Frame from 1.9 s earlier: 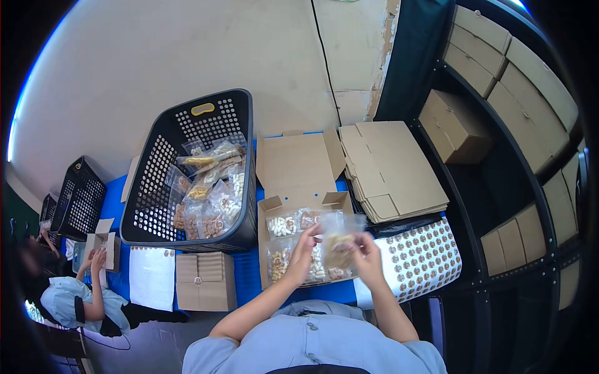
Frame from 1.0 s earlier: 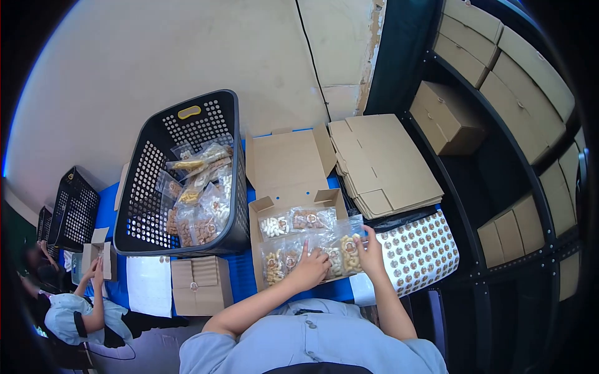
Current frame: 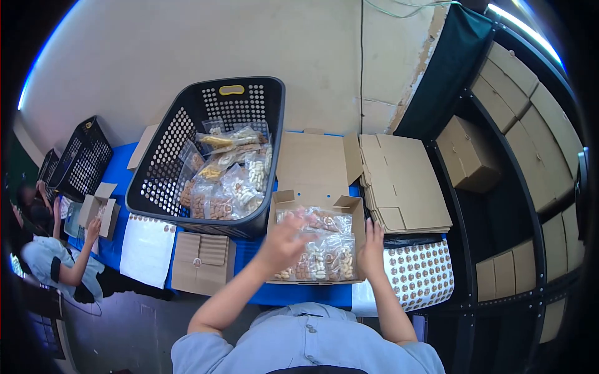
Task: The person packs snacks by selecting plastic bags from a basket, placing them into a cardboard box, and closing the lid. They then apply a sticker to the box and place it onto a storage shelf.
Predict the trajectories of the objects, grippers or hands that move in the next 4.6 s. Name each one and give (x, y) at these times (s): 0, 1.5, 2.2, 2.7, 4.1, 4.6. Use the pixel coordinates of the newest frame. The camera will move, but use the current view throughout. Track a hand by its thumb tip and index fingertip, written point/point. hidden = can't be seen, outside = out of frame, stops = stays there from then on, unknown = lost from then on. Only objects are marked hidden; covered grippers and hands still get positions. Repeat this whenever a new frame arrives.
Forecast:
clear bag of pale yellow puffs: hidden hidden hidden hidden (250, 222) (303, 263)
left hand: (301, 243)/(315, 236) (169, 157)/(164, 150) (157, 155)/(158, 145) (156, 157)/(159, 147) (245, 232)/(251, 222) (292, 252)/(299, 248)
right hand: (366, 247)/(369, 221) (225, 148)/(223, 141) (216, 126)/(215, 116) (218, 141)/(212, 130) (266, 229)/(260, 222) (310, 261)/(305, 252)

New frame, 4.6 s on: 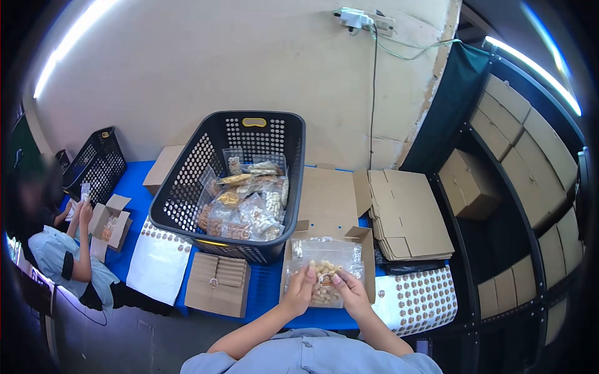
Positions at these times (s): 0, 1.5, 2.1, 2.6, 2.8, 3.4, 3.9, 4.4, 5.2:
clear bag of pale yellow puffs: (325, 281) (330, 283) (342, 289) (333, 281) (332, 276) (331, 272) (333, 241) (306, 249) (308, 241)
left hand: (317, 271)/(320, 268) (334, 300)/(332, 267) (331, 288)/(340, 275) (330, 267)/(331, 268) (322, 260)/(326, 261) (330, 272)/(328, 266) (305, 253)/(302, 241) (268, 222)/(276, 217) (251, 192)/(253, 188)
right hand: (332, 279)/(326, 272) (328, 298)/(331, 275) (355, 272)/(342, 271) (332, 265)/(341, 252) (339, 256)/(335, 255) (339, 260)/(337, 253) (358, 243)/(359, 244) (326, 252)/(334, 246) (269, 182)/(266, 168)

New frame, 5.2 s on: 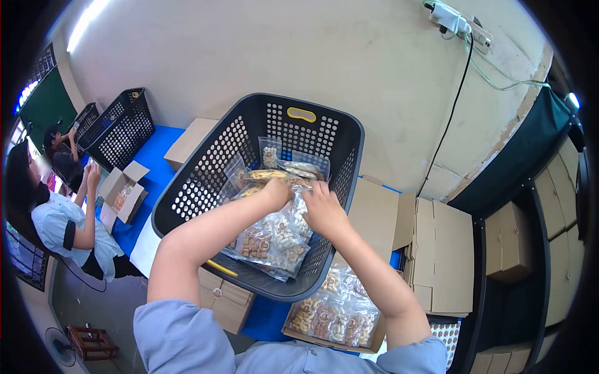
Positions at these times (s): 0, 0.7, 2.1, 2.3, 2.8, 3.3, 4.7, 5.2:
clear bag of white oval snacks: hidden hidden (351, 329) (345, 332) (360, 335) (355, 337) (346, 351) (346, 341)
left hand: (281, 202)/(284, 197) (276, 198)/(280, 192) (340, 335)/(345, 315) (338, 339)/(342, 320) (353, 346)/(359, 324) (345, 346)/(354, 324) (347, 342)/(352, 330) (343, 348)/(348, 319)
right hand: (305, 204)/(305, 187) (302, 209)/(306, 188) (363, 332)/(378, 313) (345, 341)/(349, 324) (364, 341)/(363, 325) (357, 343)/(355, 327) (365, 338)/(379, 325) (362, 334)/(358, 326)

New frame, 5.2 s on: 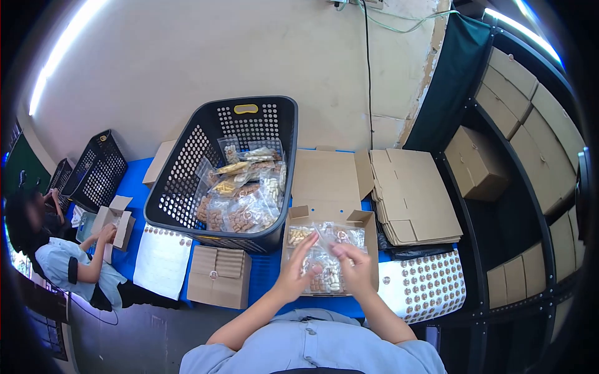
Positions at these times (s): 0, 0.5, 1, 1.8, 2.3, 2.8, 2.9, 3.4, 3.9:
clear bag of white oval snacks: (324, 262) (325, 271) (322, 263) (323, 255) (320, 264) (325, 271) (325, 252) (330, 243) (329, 257)
left hand: (321, 264)/(317, 239) (313, 259)/(322, 254) (324, 262)/(325, 251) (330, 268)/(320, 240) (314, 257)/(317, 250) (327, 287)/(328, 268) (318, 261)/(315, 242) (318, 243)/(312, 230) (322, 272)/(327, 254)
right hand: (336, 251)/(332, 247) (330, 252)/(325, 250) (322, 257)/(327, 239) (340, 247)/(331, 235) (326, 255)/(322, 249) (347, 254)/(346, 244) (345, 251)/(344, 246) (356, 240)/(357, 239) (343, 234)/(350, 230)

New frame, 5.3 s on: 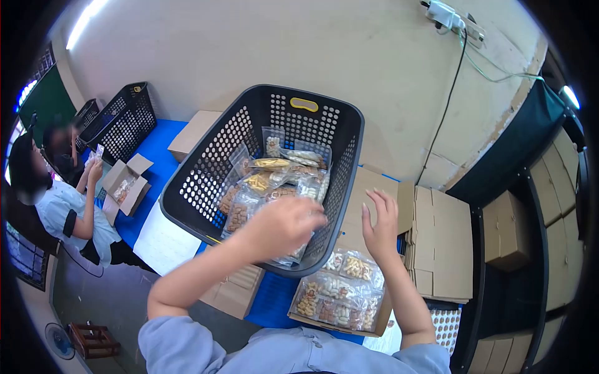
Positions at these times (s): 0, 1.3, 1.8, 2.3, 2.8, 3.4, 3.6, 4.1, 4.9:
clear bag of brown snacks: (242, 163) (242, 163) (242, 163) hidden hidden (242, 169) (265, 150) (369, 262) (360, 323)
left hand: (311, 230)/(323, 222) (255, 226)/(258, 221) (277, 259)/(299, 252) (252, 190)/(263, 183) (239, 160)/(245, 151) (242, 170)/(243, 170) (267, 157)/(276, 154) (363, 279)/(355, 247) (354, 326)/(357, 312)
right hand: (366, 209)/(373, 193) (299, 191)/(299, 182) (304, 192)/(305, 183) (302, 191)/(303, 183) (302, 188)/(301, 179) (302, 182)/(300, 172) (320, 159)/(323, 141) (371, 274)/(372, 269) (362, 321)/(356, 307)

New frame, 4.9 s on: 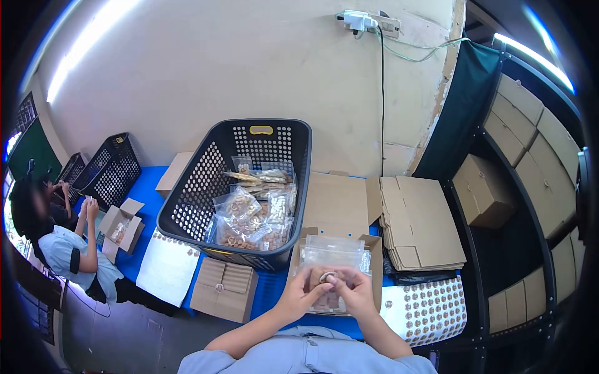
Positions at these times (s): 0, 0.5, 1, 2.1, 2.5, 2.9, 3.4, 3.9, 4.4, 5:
clear bag of brown snacks: (328, 280) (331, 286) (329, 288) (334, 281) (338, 279) (329, 276) (337, 279) (344, 273) (322, 234) (322, 242)
left hand: (322, 282)/(325, 273) (323, 283)/(321, 279) (328, 287)/(330, 260) (330, 285)/(335, 280) (333, 284)/(339, 275) (322, 273)/(325, 268) (339, 296)/(337, 274) (321, 266)/(325, 268) (300, 290)/(293, 272) (313, 268)/(315, 249)
right hand: (329, 279)/(323, 270) (335, 285)/(331, 282) (349, 277)/(346, 260) (335, 279)/(341, 263) (352, 267)/(342, 266) (333, 276)/(330, 268) (347, 261)/(344, 261) (349, 263)/(346, 265) (343, 236)/(341, 236) (350, 244)/(360, 233)

